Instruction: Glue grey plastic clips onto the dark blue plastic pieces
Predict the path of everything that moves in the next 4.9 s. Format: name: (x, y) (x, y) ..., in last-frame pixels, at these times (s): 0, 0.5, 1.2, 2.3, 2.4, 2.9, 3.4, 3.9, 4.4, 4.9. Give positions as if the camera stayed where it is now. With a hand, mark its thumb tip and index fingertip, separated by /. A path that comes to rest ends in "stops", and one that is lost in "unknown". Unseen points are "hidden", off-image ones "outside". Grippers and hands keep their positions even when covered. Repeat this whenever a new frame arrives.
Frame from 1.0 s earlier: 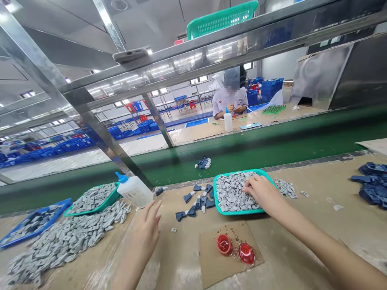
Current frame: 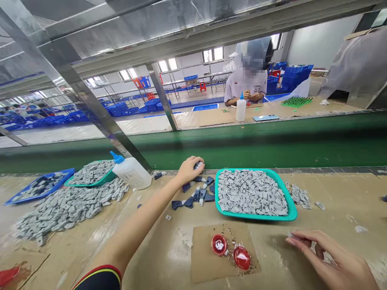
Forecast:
bunch of dark blue plastic pieces: (198, 165) (196, 202) hidden hidden hidden hidden hidden hidden hidden hidden
dark blue plastic piece: hidden hidden (172, 256) outside outside outside outside (156, 244) (134, 218) (134, 218)
dark blue plastic piece: hidden hidden hidden hidden hidden hidden hidden hidden (181, 205) (183, 237)
small grey plastic clip: (291, 235) (270, 256) (250, 262) outside outside outside hidden hidden hidden hidden
small grey plastic clip: hidden hidden hidden hidden hidden hidden hidden (247, 201) (258, 258) (250, 262)
left hand: (203, 166)/(204, 164) (198, 188)/(204, 184) (173, 245)/(183, 233) outside/(224, 274) outside/(229, 278) outside/(223, 287) outside/(201, 249) (125, 245)/(135, 215) (176, 214)/(184, 201) (181, 255)/(180, 238)
right hand: (296, 245)/(293, 236) (274, 260)/(269, 254) (250, 265)/(253, 263) outside outside outside outside (249, 201)/(250, 202) (258, 265)/(256, 248) (251, 266)/(256, 265)

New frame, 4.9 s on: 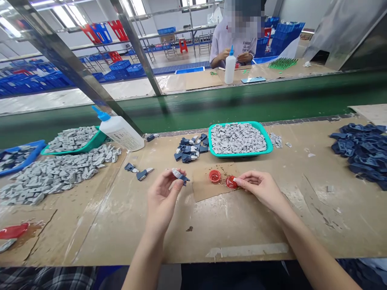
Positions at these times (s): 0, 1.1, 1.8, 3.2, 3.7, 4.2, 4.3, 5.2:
dark blue plastic piece: (181, 176) (214, 190) (223, 194) (154, 180) stops
dark blue plastic piece: hidden hidden hidden hidden (182, 157) (188, 170) (200, 177) (217, 185)
small grey plastic clip: (235, 180) (233, 190) hidden hidden hidden hidden hidden hidden
small grey plastic clip: hidden hidden hidden (245, 158) (238, 179) (237, 179) (239, 178) (222, 189)
left hand: (182, 179)/(180, 171) (211, 186)/(211, 177) (223, 195)/(224, 189) (181, 165)/(185, 155) (184, 159)/(185, 155) (189, 172)/(190, 166) (202, 180)/(199, 173) (226, 195)/(220, 174)
right hand: (235, 180)/(238, 182) (234, 191)/(237, 193) (225, 196)/(233, 194) (249, 157)/(245, 161) (237, 178)/(238, 180) (238, 177)/(238, 181) (240, 177)/(240, 182) (222, 188)/(226, 195)

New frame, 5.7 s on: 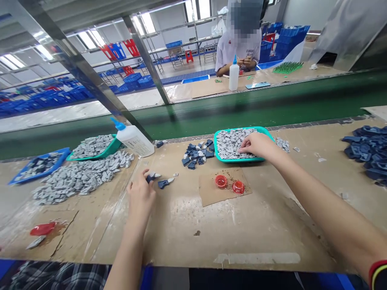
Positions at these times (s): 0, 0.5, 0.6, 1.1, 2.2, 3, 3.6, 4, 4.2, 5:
dark blue plastic piece: hidden (184, 160) (184, 160) (173, 164) (195, 185) (226, 191) (234, 199) (193, 180) (167, 184) (153, 186)
small grey plastic clip: hidden hidden hidden hidden (248, 181) (245, 188) (239, 200) hidden hidden hidden
small grey plastic clip: hidden hidden hidden hidden hidden hidden hidden hidden (237, 150) (247, 174)
left hand: (150, 182)/(148, 170) (187, 162)/(187, 156) (185, 162)/(187, 154) (171, 168)/(176, 160) (199, 188)/(195, 180) (231, 197)/(219, 188) (235, 204)/(230, 198) (195, 188)/(191, 172) (165, 189)/(168, 179) (189, 170)/(190, 163)
right hand: (240, 151)/(243, 151) (276, 132)/(271, 134) (285, 132)/(281, 132) (241, 144)/(240, 145) (249, 180)/(250, 180) (247, 187)/(250, 190) (235, 199)/(237, 200) (247, 149)/(246, 148) (238, 152)/(238, 150) (248, 175)/(243, 172)

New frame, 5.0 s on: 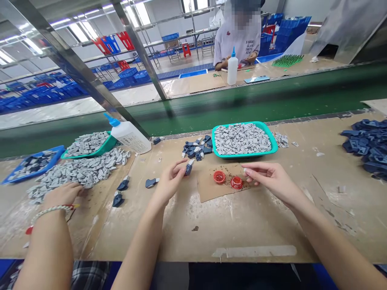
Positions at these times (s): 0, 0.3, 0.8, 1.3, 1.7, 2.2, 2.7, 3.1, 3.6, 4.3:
dark blue plastic piece: (189, 168) (185, 174) (199, 179) (226, 187) (233, 196) (172, 175) (157, 174) stops
dark blue plastic piece: hidden hidden hidden hidden hidden hidden (183, 155) (188, 159) (195, 178) (205, 183)
small grey plastic clip: (245, 170) (242, 176) (239, 179) (236, 187) (238, 200) hidden hidden hidden hidden hidden
small grey plastic clip: hidden hidden hidden hidden hidden hidden hidden (246, 155) (249, 176) (239, 180)
left hand: (187, 167)/(187, 159) (183, 172)/(187, 168) (198, 180)/(198, 174) (227, 190)/(226, 182) (231, 200)/(234, 184) (174, 180)/(174, 164) (186, 159)/(187, 152) (190, 162)/(191, 157) (195, 179)/(195, 172) (205, 185)/(204, 178)
right hand: (246, 171)/(241, 167) (242, 177)/(243, 179) (239, 179)/(243, 182) (236, 191)/(240, 190) (234, 200)/(236, 192) (235, 137)/(237, 142) (229, 140)/(231, 142) (245, 150)/(246, 154) (250, 173)/(250, 178) (240, 180)/(242, 182)

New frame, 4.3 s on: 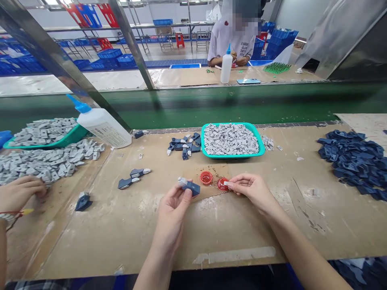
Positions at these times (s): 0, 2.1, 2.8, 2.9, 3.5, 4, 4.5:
dark blue plastic piece: (191, 187) hidden (108, 187) stops
dark blue plastic piece: hidden hidden hidden hidden (165, 151) (172, 187) (187, 189)
small grey plastic clip: hidden hidden (278, 133) (279, 148) (238, 180) (228, 184) (226, 183)
right hand: (228, 184)/(230, 185) (252, 126)/(257, 129) (285, 127)/(272, 133) (283, 147)/(271, 151) (242, 180)/(239, 179) (229, 181)/(230, 185) (225, 181)/(229, 184)

